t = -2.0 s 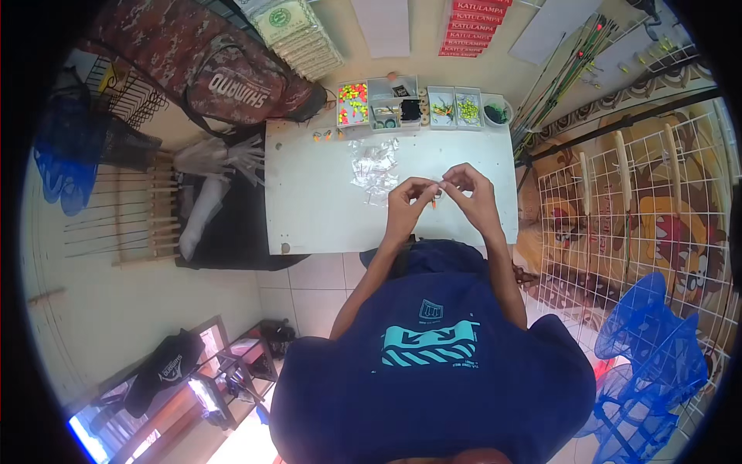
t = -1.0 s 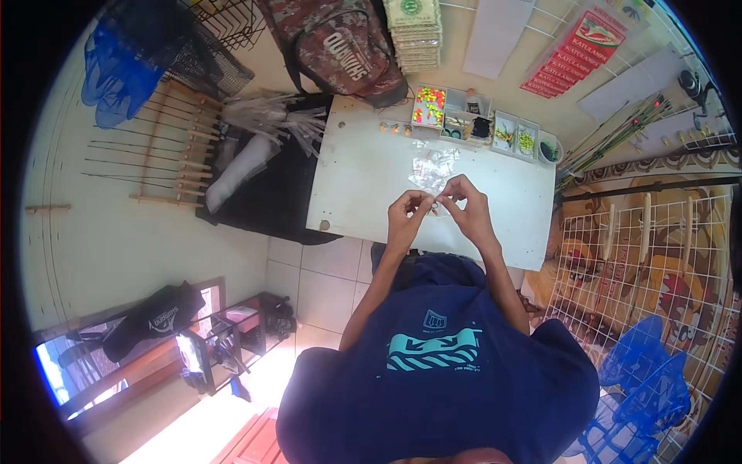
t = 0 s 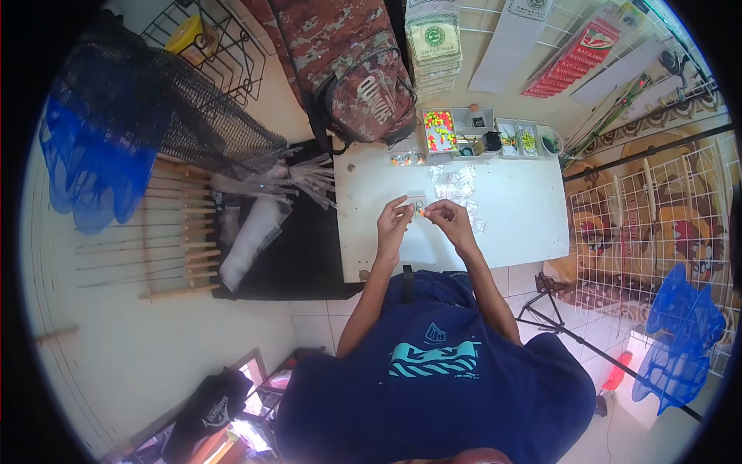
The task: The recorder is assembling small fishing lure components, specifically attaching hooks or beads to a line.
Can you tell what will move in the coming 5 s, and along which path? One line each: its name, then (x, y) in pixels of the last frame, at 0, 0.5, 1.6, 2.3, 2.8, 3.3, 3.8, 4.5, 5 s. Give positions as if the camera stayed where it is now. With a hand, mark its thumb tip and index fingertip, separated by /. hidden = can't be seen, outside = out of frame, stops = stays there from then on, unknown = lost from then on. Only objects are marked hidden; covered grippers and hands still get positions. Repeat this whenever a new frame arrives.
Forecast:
small clear bag of orange lures: (417, 205) (406, 181) (410, 162) (413, 164) stops
small empty clear plastic bag: hidden hidden hidden hidden hidden (472, 226) (467, 224) (485, 223) (502, 207)
left hand: (412, 207)/(411, 204) (401, 189)/(401, 188) (397, 176)/(393, 173) (392, 184)/(387, 182) (399, 192)/(395, 190) (437, 229)/(432, 226) (459, 229)/(453, 226) (486, 223)/(473, 215) (465, 210)/(447, 206)
right hand: (426, 215)/(426, 212) (412, 193)/(412, 192) (412, 174)/(414, 175) (412, 173)/(417, 173) (409, 187)/(409, 183) (470, 227)/(484, 217) (468, 225)/(476, 222) (486, 223)/(489, 222) (504, 203)/(497, 201)

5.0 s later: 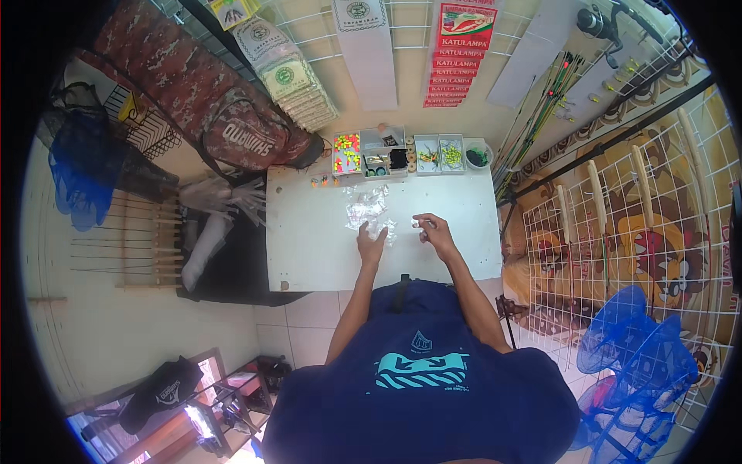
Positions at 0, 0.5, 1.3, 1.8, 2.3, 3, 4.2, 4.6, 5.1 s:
small empty clear plastic bag: (416, 224) (408, 236) (406, 234) (402, 237) (404, 239) (406, 240) (409, 240) (406, 242) (399, 235)
left hand: (383, 228)/(369, 224) (395, 230)/(393, 230) (406, 235)/(402, 232) (401, 236)/(402, 234) (404, 237)/(405, 237) (409, 238)/(405, 240) (409, 249)/(410, 231) (411, 248)/(410, 232) (404, 237)/(402, 233)
right hand: (418, 220)/(413, 218) (410, 234)/(409, 231) (407, 234)/(412, 233) (401, 240)/(408, 236) (403, 245)/(411, 237) (409, 241)/(413, 240) (417, 241)/(416, 237) (422, 246)/(415, 240) (448, 236)/(442, 226)

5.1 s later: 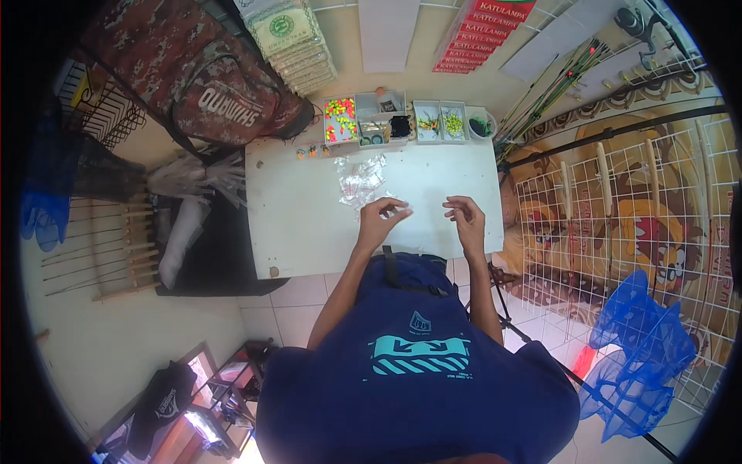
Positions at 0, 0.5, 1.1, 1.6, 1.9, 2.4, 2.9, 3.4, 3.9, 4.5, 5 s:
small empty clear plastic bag: (403, 211) (408, 199) stops
small orange lure with line: hidden hidden hidden hidden (440, 124) (440, 119) (414, 142) (402, 187) (397, 185) (400, 188) (400, 191)
left hand: (408, 213)/(404, 208) (416, 212)/(411, 195) (402, 211)/(394, 192) (399, 213)/(390, 196) (396, 212)/(387, 196) (394, 213)/(383, 196) (396, 200)/(386, 185) (383, 190)/(381, 187) (396, 192)/(397, 187) (345, 179)/(338, 176) (392, 190)/(395, 187)
right hand: (455, 211)/(448, 200) (442, 160)/(438, 154) (437, 131)/(436, 129) (439, 131)/(436, 131) (436, 128)/(438, 127) (436, 122)/(438, 118) (418, 139)/(418, 140) (404, 187)/(407, 188) (401, 189)/(405, 187) (403, 191)/(409, 191) (404, 193)/(411, 194)

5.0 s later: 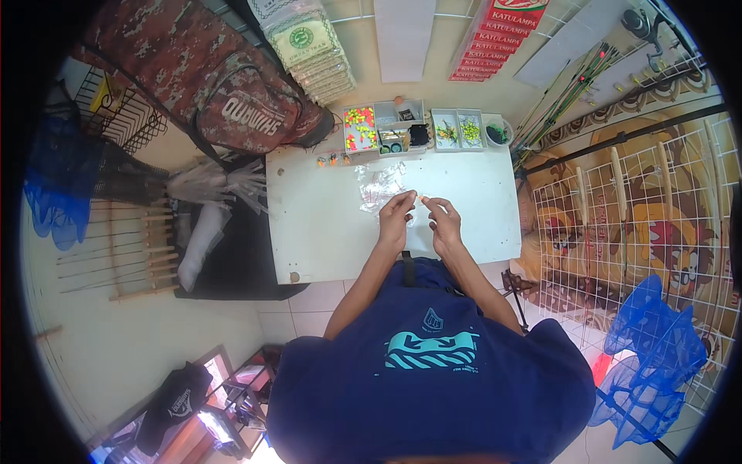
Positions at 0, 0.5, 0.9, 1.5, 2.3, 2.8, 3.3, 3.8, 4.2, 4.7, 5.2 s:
small orange lure with line: (421, 198) (415, 203) (399, 190) (393, 198) (395, 200) (392, 200) (390, 199) (406, 187) (416, 171) (422, 175) (432, 185)
small yellow lure with line: hidden hidden hidden hidden hidden hidden (447, 135) (442, 127) (423, 168) (429, 176) (433, 185)
left hand: (413, 197)/(416, 195) (408, 198)/(409, 196) (394, 192)/(395, 190) (392, 198)/(393, 197) (393, 200)/(394, 200) (389, 201)/(391, 201) (389, 199)/(390, 199) (405, 188)/(408, 187) (413, 174)/(417, 170) (419, 177)/(423, 174) (436, 192)/(433, 187)
right hand: (425, 201)/(431, 202) (419, 206)/(424, 208) (448, 151)/(447, 143) (449, 145)/(448, 138) (453, 131)/(453, 126) (443, 136)/(445, 134) (448, 135)/(448, 132) (446, 128)/(445, 125) (422, 170)/(426, 167) (430, 181)/(432, 177) (435, 185)/(434, 181)

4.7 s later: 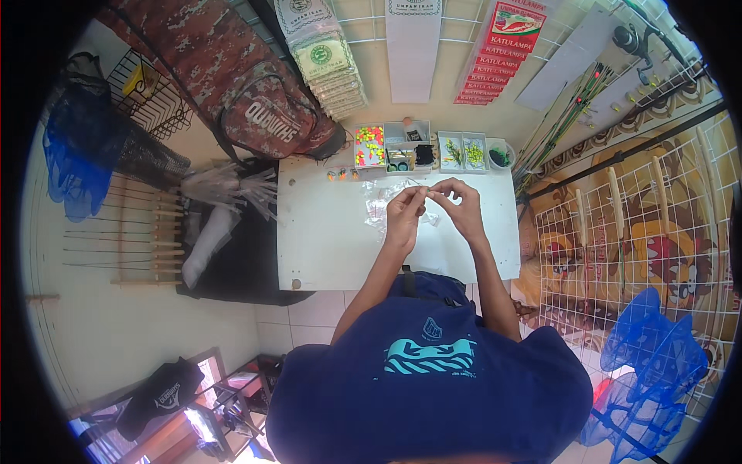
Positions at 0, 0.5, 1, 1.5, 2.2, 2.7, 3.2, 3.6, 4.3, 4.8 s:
small orange lure with line: (424, 190) (433, 200) (437, 201) (439, 210) (442, 217) (438, 218) (441, 216) (437, 214) (440, 199) (432, 207)
small yellow lure with line: (430, 191) (434, 200) (439, 201) (439, 208) (441, 214) hidden hidden hidden hidden hidden
left hand: (421, 192)/(425, 189) (437, 207)/(434, 203) (434, 200)/(435, 188) (433, 197)/(436, 196) (432, 206)/(432, 183) (430, 206)/(436, 193) (430, 205)/(432, 184) (432, 212)/(435, 193) (435, 204)/(434, 197) (429, 211)/(430, 208)
right hand: (431, 195)/(433, 192) (435, 200)/(435, 197) (440, 203)/(440, 193) (438, 209)/(440, 205) (439, 207)/(437, 207) (437, 215)/(439, 214) (444, 215)/(446, 210) (442, 214)/(442, 209) (444, 192)/(441, 195) (434, 199)/(431, 200)

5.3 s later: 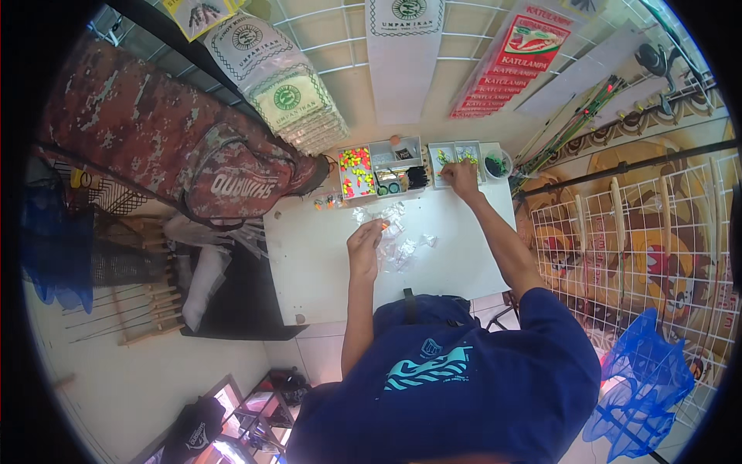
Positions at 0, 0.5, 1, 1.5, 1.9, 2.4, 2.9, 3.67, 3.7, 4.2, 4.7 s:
small orange lure with line: (384, 226) (370, 228) (389, 223) (416, 226) (417, 227) (435, 240) (444, 256) (452, 261) (452, 262) (450, 263) (434, 259)
small yellow-green lure with line: hidden (445, 165) (459, 167) (430, 202) (425, 227) (436, 238) hidden hidden hidden hidden hidden
left hand: (380, 225)/(384, 222) (362, 228)/(367, 224) (383, 223)/(388, 219) (409, 226)/(415, 223) (412, 230)/(417, 224) (435, 247)/(433, 240) (429, 256)/(422, 231) (426, 257)/(427, 238) (431, 261)/(434, 238) (432, 255)/(433, 234) (425, 243)/(416, 226)
right hand: (444, 177)/(442, 174) (441, 171)/(441, 170) (446, 167)/(447, 164) (427, 206)/(429, 202) (423, 231)/(425, 227) (437, 242)/(435, 235) (439, 249)/(439, 246) (445, 254)/(447, 252) (444, 253)/(446, 252) (443, 256)/(444, 251) (431, 251)/(427, 245)

